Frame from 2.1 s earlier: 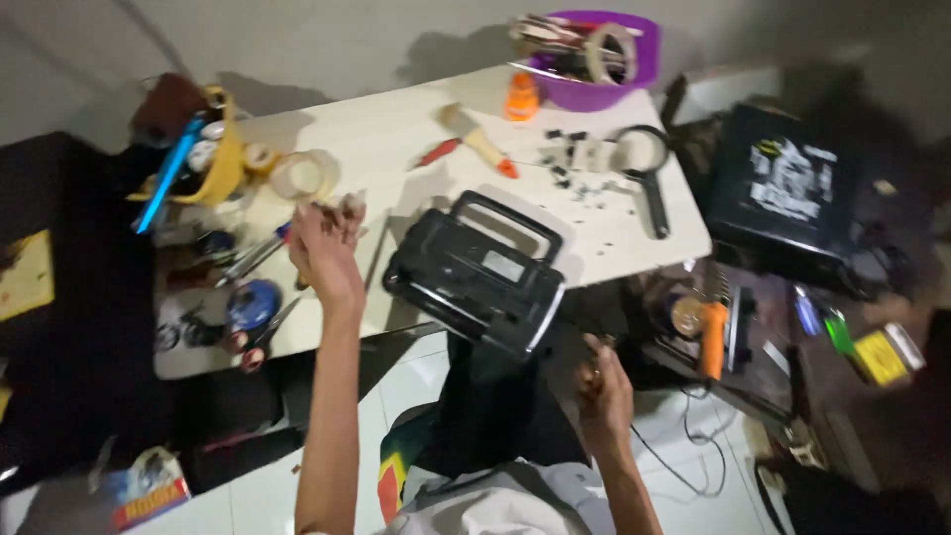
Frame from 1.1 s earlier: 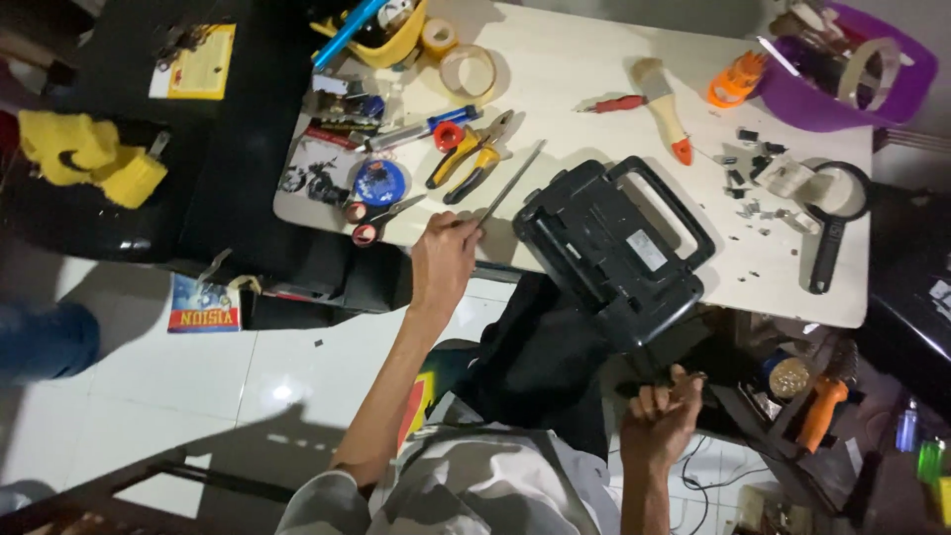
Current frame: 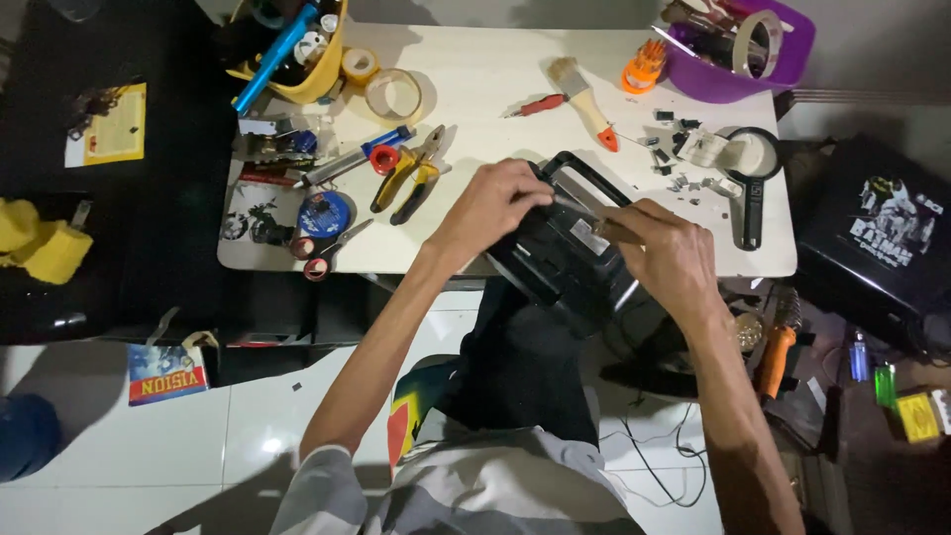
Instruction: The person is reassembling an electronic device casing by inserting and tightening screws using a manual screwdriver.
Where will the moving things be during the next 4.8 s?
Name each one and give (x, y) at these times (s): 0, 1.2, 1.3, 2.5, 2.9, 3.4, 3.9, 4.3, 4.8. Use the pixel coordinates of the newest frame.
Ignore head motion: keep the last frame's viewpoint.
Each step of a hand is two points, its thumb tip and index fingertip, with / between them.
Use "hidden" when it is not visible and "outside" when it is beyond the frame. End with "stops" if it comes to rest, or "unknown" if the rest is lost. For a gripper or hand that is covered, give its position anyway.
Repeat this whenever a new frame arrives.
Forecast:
silver telescopic antenna: (576, 207) (576, 196) (577, 197) (577, 196) (579, 190) (578, 195) (578, 198) (582, 201) (596, 209)
small orange-handled screwdriver: (621, 227) (609, 219) (610, 220) (612, 213) (606, 180) (612, 206) (616, 209) (608, 176) (583, 161)
left hand: (543, 199)/(552, 196) (546, 168)/(548, 160) (549, 170)/(550, 162) (554, 171)/(549, 171) (550, 173)/(550, 169) (553, 168)/(553, 164) (554, 171)/(559, 163) (551, 163)/(557, 161) (538, 160)/(551, 160)
right hand: (620, 230)/(605, 217) (606, 219)/(598, 210) (606, 220)/(599, 210) (608, 216)/(597, 208) (607, 200)/(604, 213) (597, 213)/(601, 211) (595, 214)/(599, 208) (585, 178)/(584, 165) (573, 170)/(565, 160)

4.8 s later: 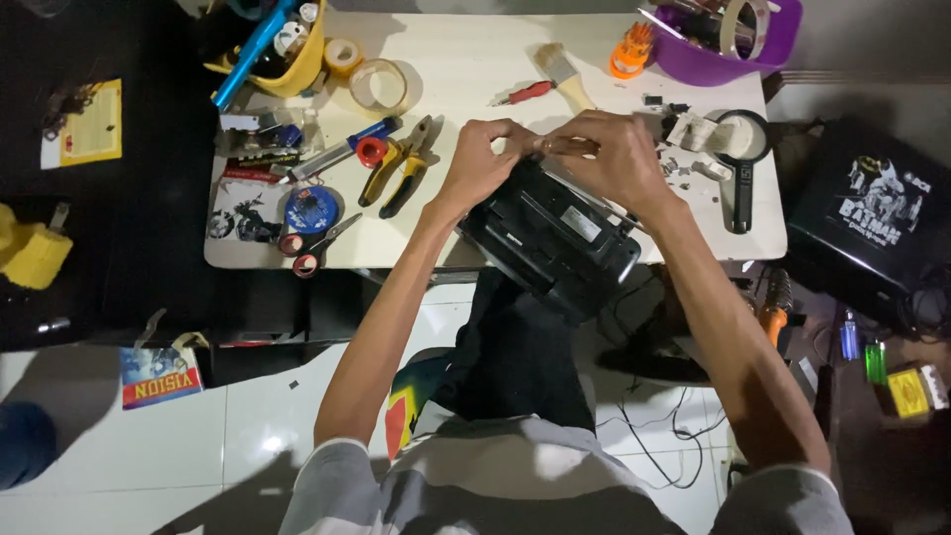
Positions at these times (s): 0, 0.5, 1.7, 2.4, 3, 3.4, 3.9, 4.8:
small orange-handled screwdriver: (571, 147) (565, 150) (613, 128) (611, 131) (603, 137) (594, 135) (574, 117) (553, 114)
left hand: (525, 148)/(539, 147) (525, 145)/(543, 145) (544, 139)/(542, 150) (538, 133)/(541, 149) (538, 137)/(537, 154) (539, 142)/(541, 153) (539, 161)/(541, 160) (538, 164)/(537, 152)
right hand: (561, 157)/(552, 147) (556, 156)/(551, 144) (620, 117)/(612, 114) (618, 122)/(609, 119) (605, 138)/(596, 127) (601, 129)/(599, 122) (560, 117)/(574, 114) (538, 118)/(562, 117)

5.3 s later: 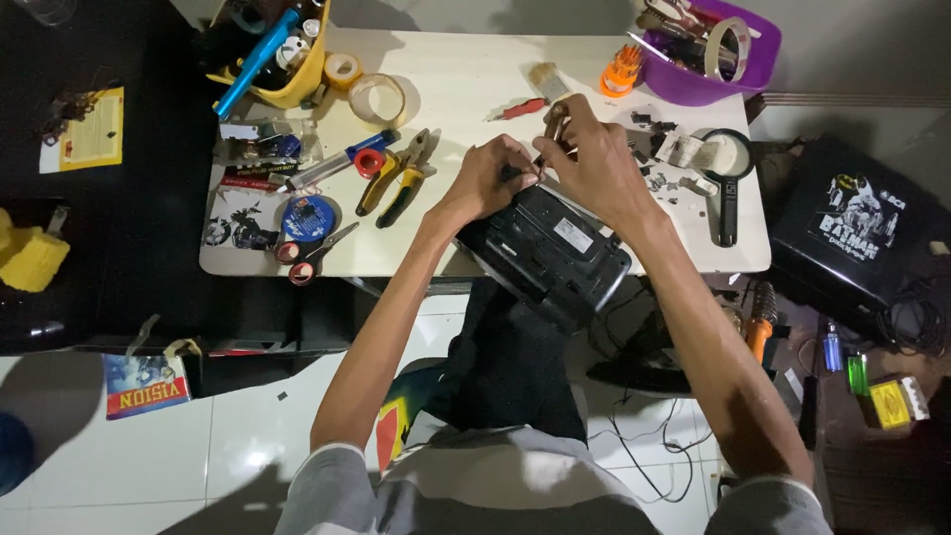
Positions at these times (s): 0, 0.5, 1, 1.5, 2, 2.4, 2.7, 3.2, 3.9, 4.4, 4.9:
small orange-handled screwdriver: (553, 134) (560, 141) (558, 156) (554, 160) hidden hidden hidden hidden hidden (551, 161) (551, 168)
right hand: (540, 140)/(557, 121) (543, 148)/(566, 142) (563, 163)/(570, 162) (559, 165)/(572, 155) (559, 173)/(559, 145) (566, 170)/(570, 157) (553, 177)/(560, 146) (548, 173)/(576, 164) (550, 176)/(562, 153) (547, 169)/(570, 158) (540, 168)/(583, 164)

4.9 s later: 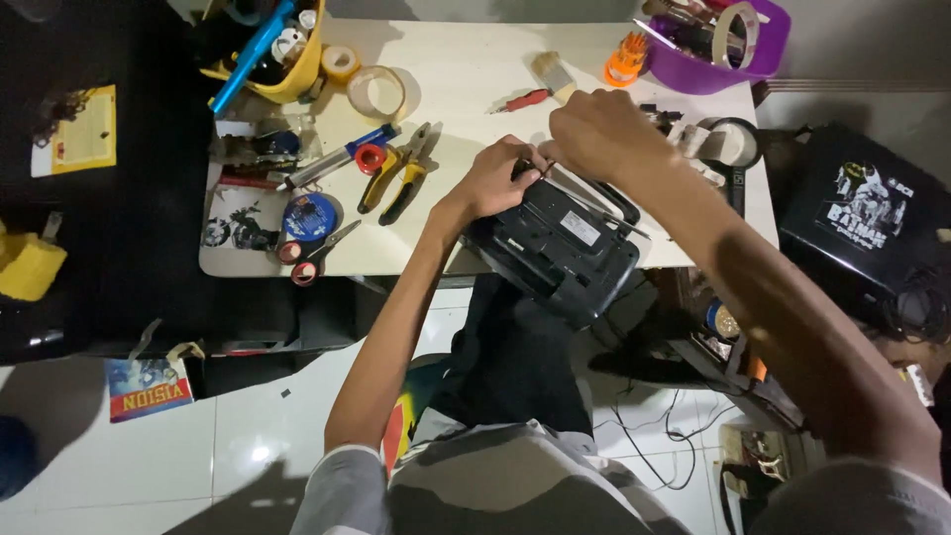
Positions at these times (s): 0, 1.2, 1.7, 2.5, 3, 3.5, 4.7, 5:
right hand: (542, 160)/(586, 155) (563, 151)/(573, 150) (534, 166)/(570, 163) (542, 163)/(586, 156) (544, 159)/(560, 156) (548, 161)/(592, 155) (539, 154)/(572, 161) (556, 154)/(555, 151)

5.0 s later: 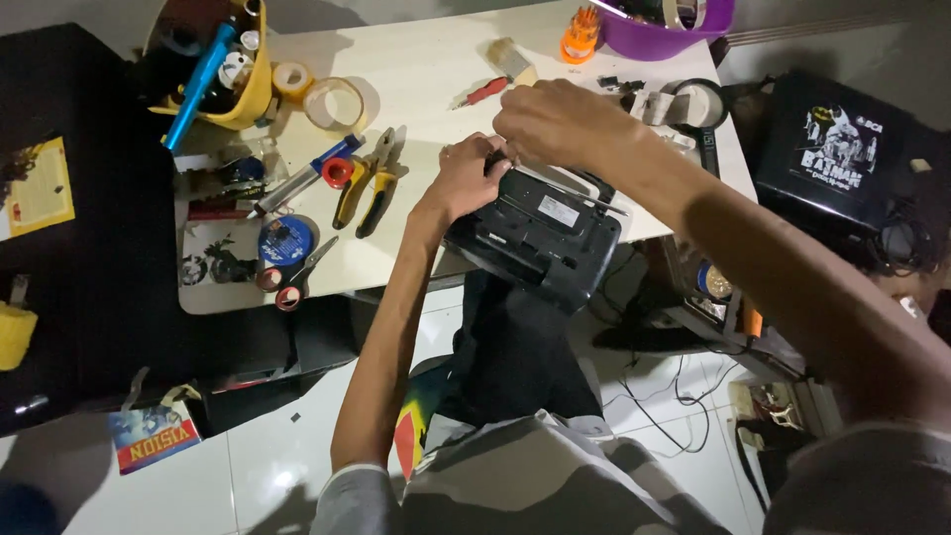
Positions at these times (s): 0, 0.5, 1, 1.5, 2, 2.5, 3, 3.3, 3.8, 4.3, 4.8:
silver telescopic antenna: (571, 190) (569, 193) (571, 194) (570, 191) (566, 189) (564, 189) (546, 159) (561, 182) (570, 186) (563, 186) (572, 211)
small orange-handled screwdriver: hidden (519, 151) hidden hidden hidden (640, 204) (608, 129) (648, 200) (635, 258) (615, 276) (634, 279)
left hand: (500, 163)/(507, 164) (499, 164)/(508, 166) (501, 158)/(509, 162) (506, 161)/(507, 161) (501, 164)/(508, 160) (499, 167)/(510, 163) (497, 169)/(509, 163) (496, 169)/(508, 163) (502, 155)/(510, 143) (497, 166)/(476, 147) (500, 190)/(495, 152)
right hand: (525, 143)/(523, 139) (535, 139)/(545, 138) (534, 163)/(535, 149) (518, 156)/(524, 147) (580, 161)/(589, 155) (616, 209)/(623, 206) (584, 148)/(598, 142) (621, 201)/(630, 205) (604, 256)/(631, 230) (582, 277)/(597, 253) (596, 282)/(619, 256)

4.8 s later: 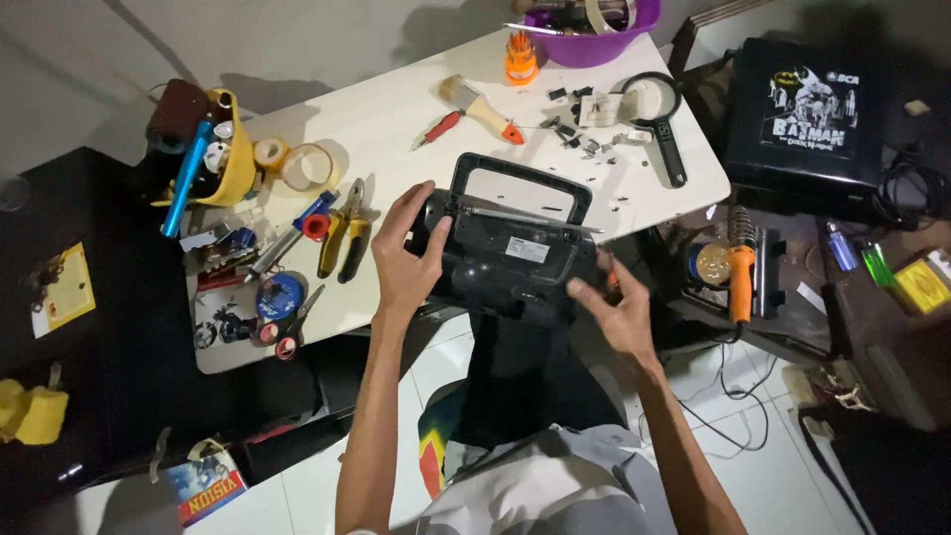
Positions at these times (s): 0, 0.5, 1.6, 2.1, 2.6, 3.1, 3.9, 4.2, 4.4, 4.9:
black portable radio: (505, 253) (502, 260) (491, 243) (493, 246) (482, 235) stops
silver telescopic antenna: (532, 221) (527, 229) (506, 194) (500, 191) (484, 180) stops
small orange-handled screwdriver: (611, 276) (626, 245) (597, 198) (590, 288) (593, 317) (683, 375) (853, 320) (866, 378) (736, 363) (602, 319)
black battery cover: (770, 272) (770, 272) (770, 272) (770, 272) (770, 272) (770, 272) (844, 281) (818, 318) (648, 334) (501, 313)
left hand: (446, 216)/(432, 183) (445, 224)/(432, 192) (425, 214)/(424, 193) (415, 210)/(416, 193) (561, 479)/(550, 485) outside/(560, 506) (589, 400)/(606, 393) (615, 374)/(627, 365) (581, 343)/(580, 307) (484, 326)/(481, 320)
right hand: (573, 285)/(593, 256) (593, 240)/(599, 244) (568, 204)/(569, 186) (549, 301)/(575, 269) (565, 307)/(565, 293) (683, 369)/(663, 378) (837, 325)/(820, 327) (839, 365)/(819, 358) (698, 363)/(693, 344) (566, 326)/(565, 298)

